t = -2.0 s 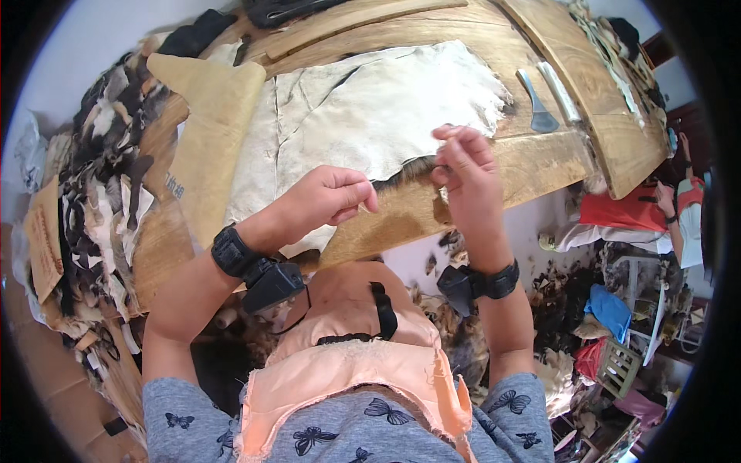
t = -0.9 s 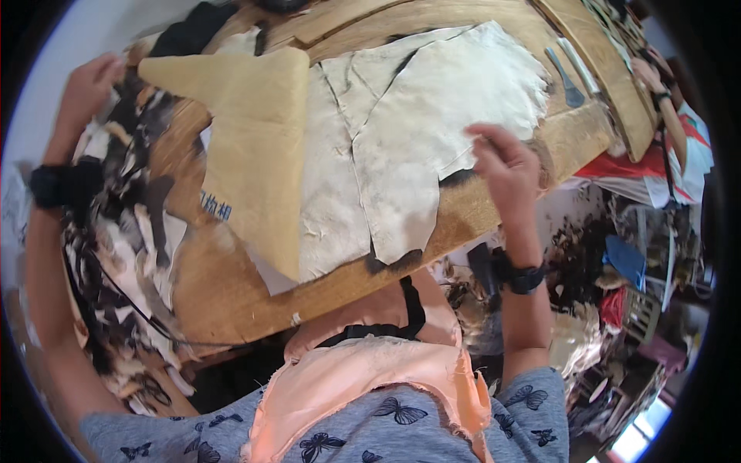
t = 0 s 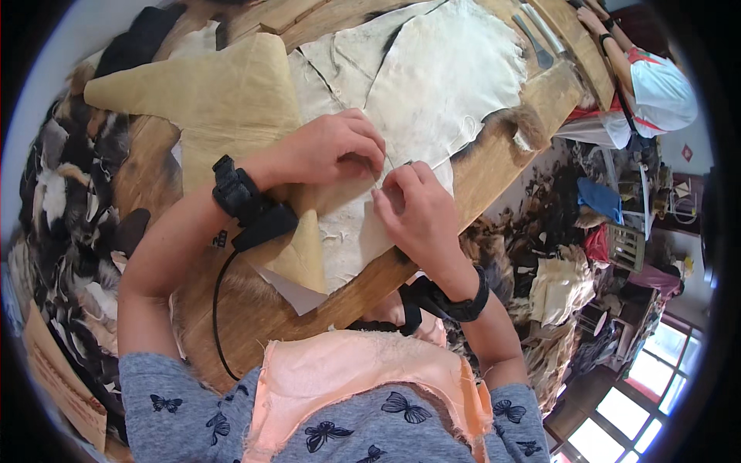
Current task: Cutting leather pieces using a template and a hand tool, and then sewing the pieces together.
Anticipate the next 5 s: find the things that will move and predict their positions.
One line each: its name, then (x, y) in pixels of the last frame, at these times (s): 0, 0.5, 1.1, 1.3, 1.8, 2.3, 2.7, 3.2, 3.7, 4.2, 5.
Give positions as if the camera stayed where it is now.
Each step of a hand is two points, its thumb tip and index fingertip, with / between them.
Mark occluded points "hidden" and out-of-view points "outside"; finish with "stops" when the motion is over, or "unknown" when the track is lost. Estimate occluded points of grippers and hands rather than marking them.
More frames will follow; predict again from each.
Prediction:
sewing needle with white thread: (388, 177) (376, 184) (380, 183) (382, 181) (390, 183) (387, 185) (384, 182) (381, 185) (382, 183) (367, 171) (513, 192)
right hand: (383, 194)/(392, 184) (374, 198)/(394, 180) (378, 189)/(389, 184) (380, 187)/(390, 181) (404, 188)/(404, 183) (402, 189)/(401, 185) (384, 185)/(404, 176) (381, 192)/(398, 175) (384, 188)/(388, 173) (378, 197)/(374, 178) (554, 183)/(548, 172)

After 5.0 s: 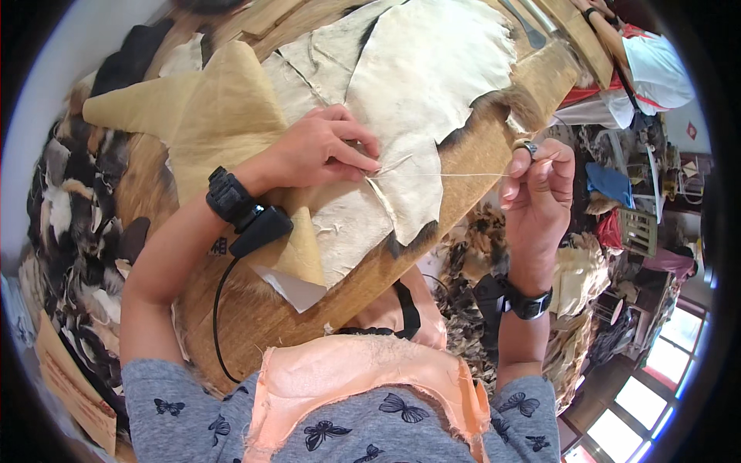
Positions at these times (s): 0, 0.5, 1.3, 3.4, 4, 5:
sewing needle with white thread: (505, 175) (415, 216) (372, 207) (417, 301) (423, 211) (503, 214)
left hand: (353, 181)/(375, 171) (357, 172)/(375, 160) (368, 179)/(368, 169) (353, 172)/(360, 165) (355, 171)/(356, 168) (395, 173)/(381, 185)
right hand: (548, 161)/(541, 150) (427, 212)/(421, 203) (381, 229)/(380, 218) (444, 313)/(438, 319) (431, 217)/(430, 208) (520, 214)/(516, 205)

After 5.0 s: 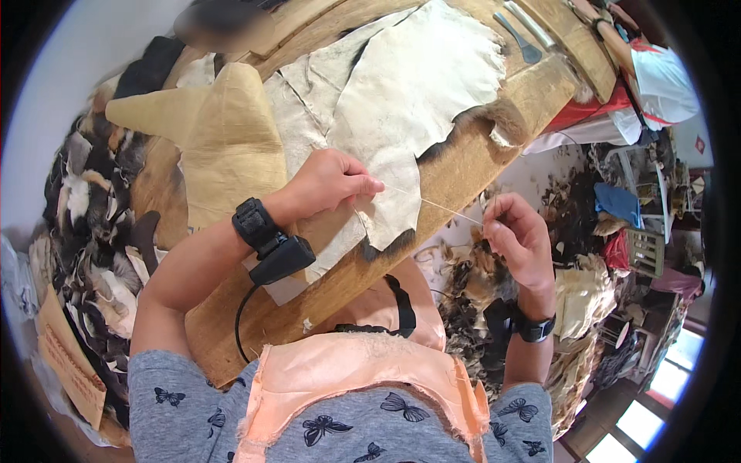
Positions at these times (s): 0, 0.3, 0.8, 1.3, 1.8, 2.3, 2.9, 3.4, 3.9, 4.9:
sewing needle with white thread: (480, 223) (555, 155) (474, 4) (367, 41) (362, 60) (362, 57) (350, 75) (351, 78) (355, 76) (351, 59)
left hand: (378, 184)/(367, 195) (381, 187)/(370, 195) (365, 167)/(362, 180) (363, 70)/(348, 63) (352, 76)/(355, 95) (340, 97)/(333, 94) (358, 91)/(342, 79) (354, 91)/(349, 89) (357, 89)/(352, 85) (346, 93)/(342, 89)
right hand: (498, 224)/(494, 215) (568, 145)/(564, 138) (484, 2)/(480, 2) (373, 35)/(364, 39) (366, 55)/(363, 49) (368, 53)/(364, 48) (366, 74)/(348, 66) (365, 75)/(355, 68) (366, 73)/(361, 68) (351, 52)/(341, 52)

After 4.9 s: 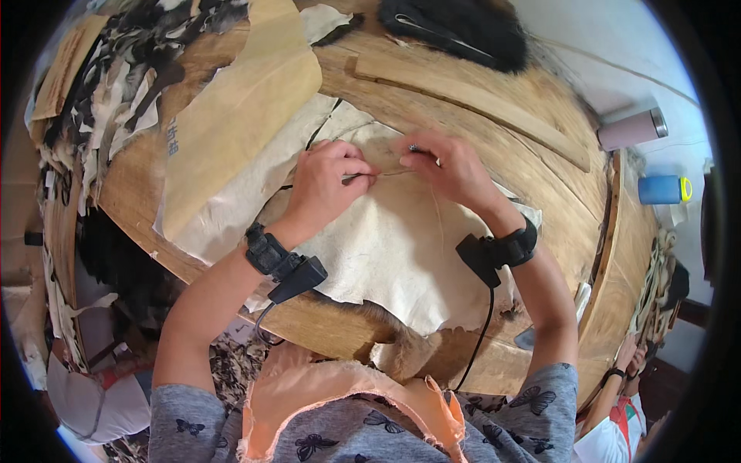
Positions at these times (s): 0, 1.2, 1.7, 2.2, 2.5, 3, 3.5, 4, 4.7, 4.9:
sewing needle with white thread: (402, 164) (368, 171) (368, 185) (377, 244) (374, 262) (400, 176) (392, 185) (408, 185) (396, 182) (412, 215)
left hand: (366, 178)/(368, 172) (361, 182)/(368, 175) (368, 182)/(374, 176) (365, 182)/(385, 172) (364, 182)/(384, 170) (388, 201)/(394, 191) (377, 173)/(380, 161) (375, 167)/(373, 163) stops
right hand: (411, 159)/(404, 149) (382, 188)/(382, 161) (390, 204)/(384, 191) (402, 266)/(384, 253) (391, 281)/(383, 266) (410, 183)/(414, 175) (403, 195)/(405, 192) (418, 201)/(411, 196) (410, 194)/(404, 188) (427, 224)/(418, 219)

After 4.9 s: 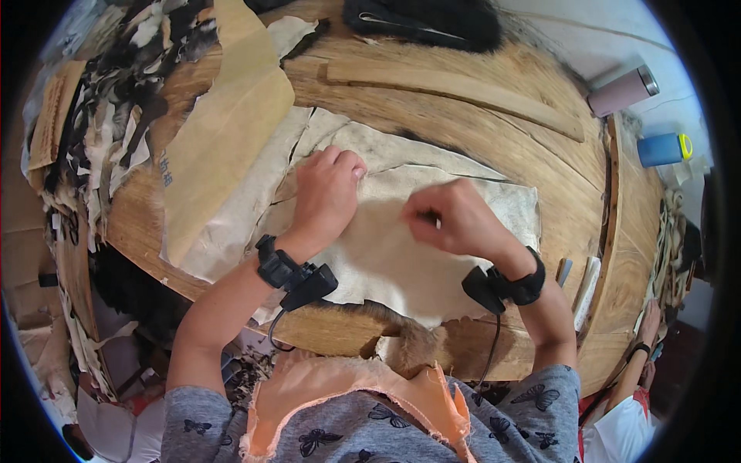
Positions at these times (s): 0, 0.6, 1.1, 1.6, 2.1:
sewing needle with white thread: (402, 213) (388, 180) (447, 180) (443, 171) (446, 204)
left hand: (359, 171)/(357, 169) (360, 173)/(361, 164) (382, 174)/(382, 168) (395, 171)/(387, 175) (382, 191)/(382, 147)
right hand: (418, 220)/(409, 216) (399, 192)/(396, 188) (454, 184)/(450, 190) (457, 159)/(450, 174) (452, 197)/(445, 204)

